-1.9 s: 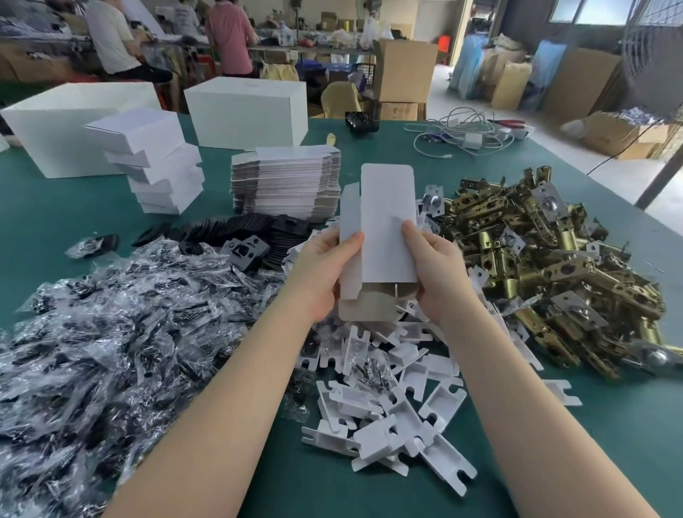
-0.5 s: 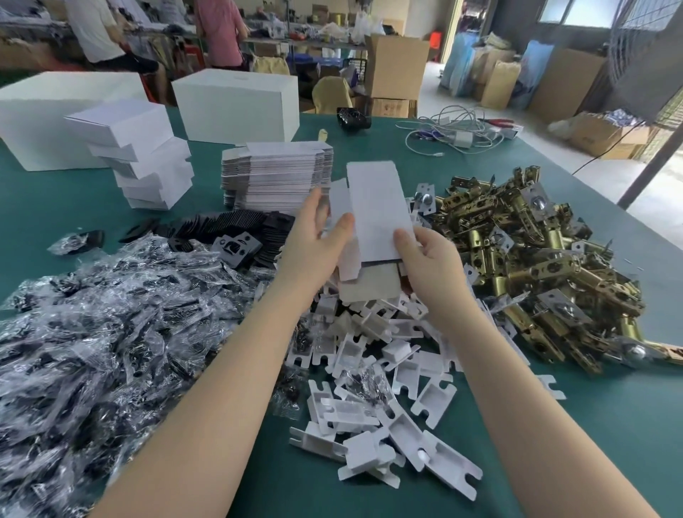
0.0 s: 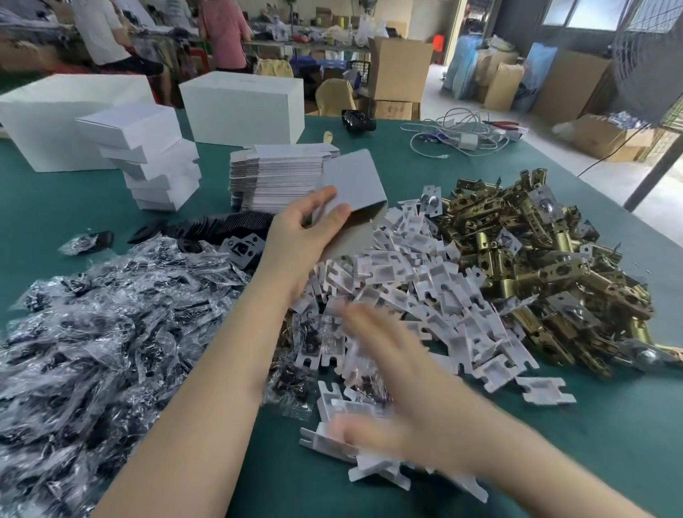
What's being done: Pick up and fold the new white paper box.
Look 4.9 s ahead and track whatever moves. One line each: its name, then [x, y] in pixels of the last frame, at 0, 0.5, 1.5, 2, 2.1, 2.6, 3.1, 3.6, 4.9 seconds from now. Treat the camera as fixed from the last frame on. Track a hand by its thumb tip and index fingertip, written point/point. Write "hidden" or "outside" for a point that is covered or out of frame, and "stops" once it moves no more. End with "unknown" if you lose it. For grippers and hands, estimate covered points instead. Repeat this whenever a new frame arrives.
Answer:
white paper box: [349, 200] [348, 200] [381, 218] [372, 227] [371, 231] [378, 226] [367, 209] [365, 208] [376, 198]
bunch of white plastic parts: [368, 433] [377, 326] [386, 356] stops
left hand: [350, 205]/[337, 187] [347, 202]/[339, 185] [356, 213]/[360, 192] [365, 232]/[349, 211] [365, 236]/[348, 219] [366, 226]/[369, 206] [350, 207]/[353, 189] [352, 204]/[356, 187] [364, 190]/[365, 184]
right hand: [320, 428]/[323, 304] [358, 369]/[334, 357] [409, 198]/[389, 182] [390, 228]/[384, 204] [384, 228]/[386, 207] [392, 212]/[396, 201] [397, 232]/[388, 220] [380, 226]/[376, 217] [394, 194]/[393, 189]

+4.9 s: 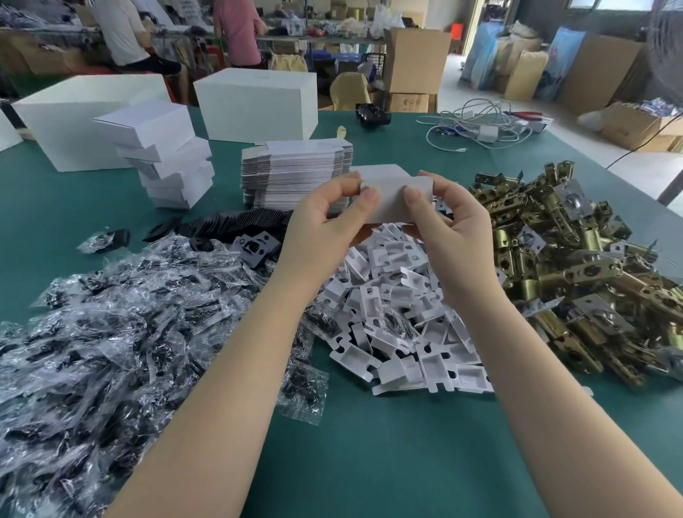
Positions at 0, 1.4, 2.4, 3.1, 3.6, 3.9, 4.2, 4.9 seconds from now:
white paper box: [388, 195] [382, 166] [384, 160] [386, 158] [388, 162] [383, 164] [382, 165] [394, 198]
left hand: [375, 187]/[377, 180] [372, 203]/[369, 168] [381, 209]/[372, 167] [383, 209]/[377, 168] [391, 201]/[387, 177] [390, 220]/[386, 191] [381, 208]/[379, 188] [342, 223]/[365, 223]
right hand: [408, 191]/[406, 186] [403, 196]/[407, 168] [405, 200]/[412, 166] [407, 195]/[415, 162] [414, 189]/[412, 177] [412, 192]/[408, 184] [395, 202]/[406, 172] [430, 186]/[404, 198]

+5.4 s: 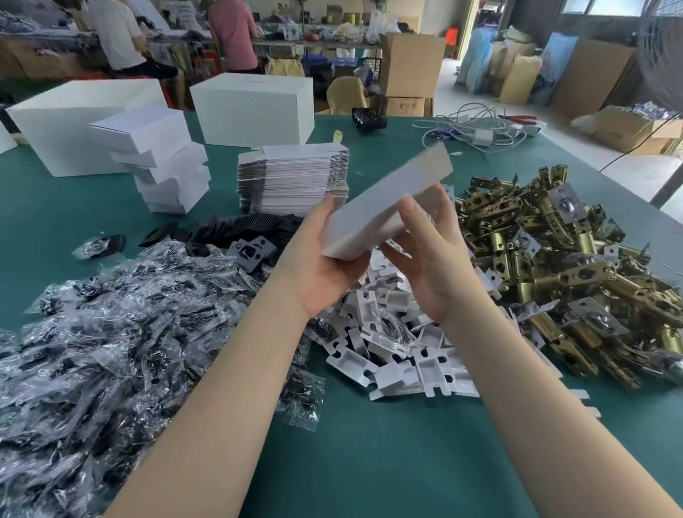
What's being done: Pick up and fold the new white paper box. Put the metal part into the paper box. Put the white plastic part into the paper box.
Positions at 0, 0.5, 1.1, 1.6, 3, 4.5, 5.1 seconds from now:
white paper box: [382, 206] [387, 222] [379, 245] [378, 244] [377, 243] [382, 253] [379, 256]
left hand: [336, 197]/[362, 215] [385, 202]/[371, 188] [387, 273]/[373, 234] [383, 275]/[371, 239] [381, 274]/[370, 241] stops
right hand: [396, 203]/[409, 186] [380, 237]/[398, 207] [513, 227]/[514, 211] [509, 261]/[510, 257] [559, 355]/[598, 360] [382, 155]/[385, 151] [361, 218]/[365, 204]

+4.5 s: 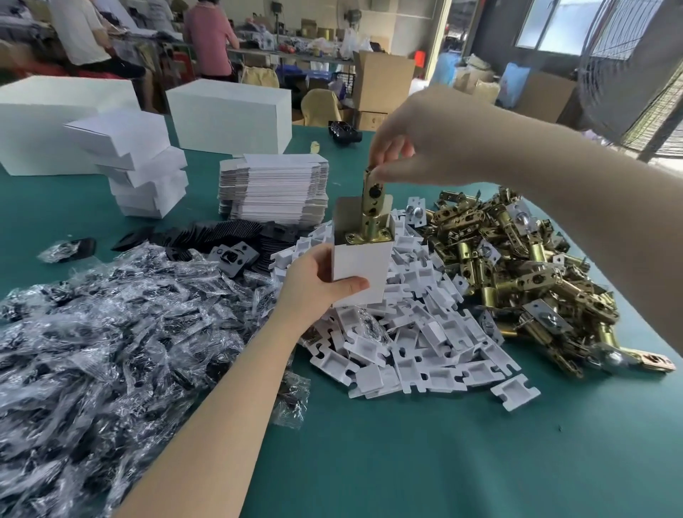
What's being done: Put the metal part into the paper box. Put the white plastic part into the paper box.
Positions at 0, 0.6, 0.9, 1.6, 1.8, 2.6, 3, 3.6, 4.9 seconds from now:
white paper box: [362, 260] [359, 262] [368, 247] [397, 266] [392, 266] [383, 269] [382, 276] [380, 277] [385, 263]
white plastic part: hidden hidden hidden hidden hidden [409, 226] [417, 242] hidden hidden
left hand: [364, 284]/[351, 253] [364, 283]/[350, 253] [370, 284]/[360, 253] [336, 250]/[331, 256] [328, 246]/[325, 254] [398, 222]/[418, 214] [394, 226]/[437, 228] [416, 246]/[435, 225] [409, 243]/[390, 181]
right hand: [366, 170]/[367, 166] [345, 226]/[347, 213] [346, 292]/[365, 247] [384, 296]/[399, 280] [381, 297]/[398, 278] [375, 292]/[390, 269] stops

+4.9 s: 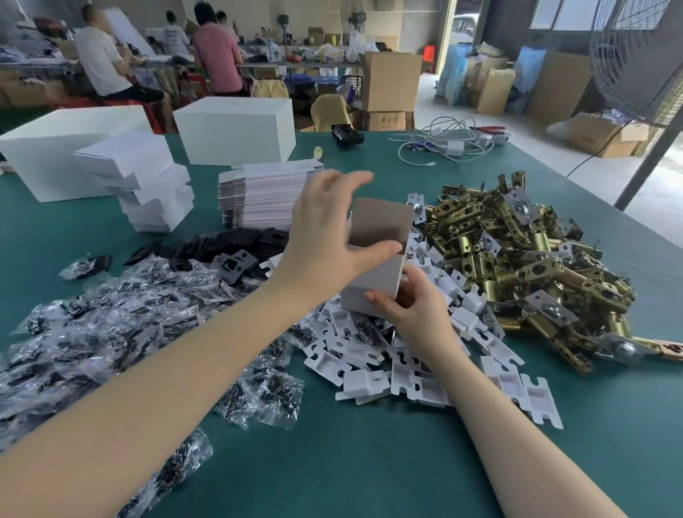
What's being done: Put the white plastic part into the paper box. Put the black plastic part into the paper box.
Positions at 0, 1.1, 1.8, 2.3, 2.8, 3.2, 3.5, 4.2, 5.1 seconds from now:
white paper box: [377, 262] [366, 261] [368, 259] [369, 260] [369, 270] stops
black plastic plate: hidden hidden [288, 165] [345, 176] [378, 237] [380, 242] [376, 243] hidden hidden
left hand: [392, 241]/[371, 180] [219, 256]/[230, 246] [289, 164]/[275, 155] [350, 185]/[338, 148] [375, 229]/[394, 214] [375, 230]/[399, 223] [376, 228]/[398, 225] [369, 258]/[384, 261] [372, 258]/[371, 251]

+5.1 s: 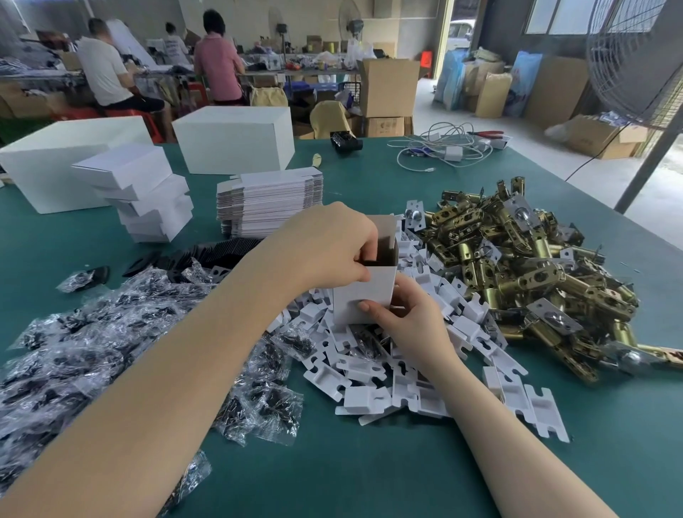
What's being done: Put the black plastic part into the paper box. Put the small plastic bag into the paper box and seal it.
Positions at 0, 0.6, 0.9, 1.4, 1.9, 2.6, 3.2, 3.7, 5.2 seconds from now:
white paper box: [366, 282] [367, 275] [365, 271] [361, 268] [362, 268] [362, 268] [361, 278] [363, 275] [361, 272]
small clear plastic bag of screws: hidden hidden hidden hidden [212, 285] [290, 200] [374, 233] [374, 251] hidden
left hand: [372, 268]/[370, 261] [366, 256]/[366, 258] [310, 188]/[313, 189] [219, 285]/[216, 283] [217, 278]/[212, 278] [286, 209]/[286, 188] [367, 216]/[372, 212] [360, 235]/[376, 231] [338, 250]/[349, 245]
right hand: [360, 301]/[367, 274] [360, 300]/[367, 272] [362, 301]/[370, 272] [358, 306]/[367, 273] [360, 306]/[367, 271] [360, 306]/[368, 273] [358, 306]/[368, 274] [358, 304]/[368, 269] [386, 242]/[368, 238]

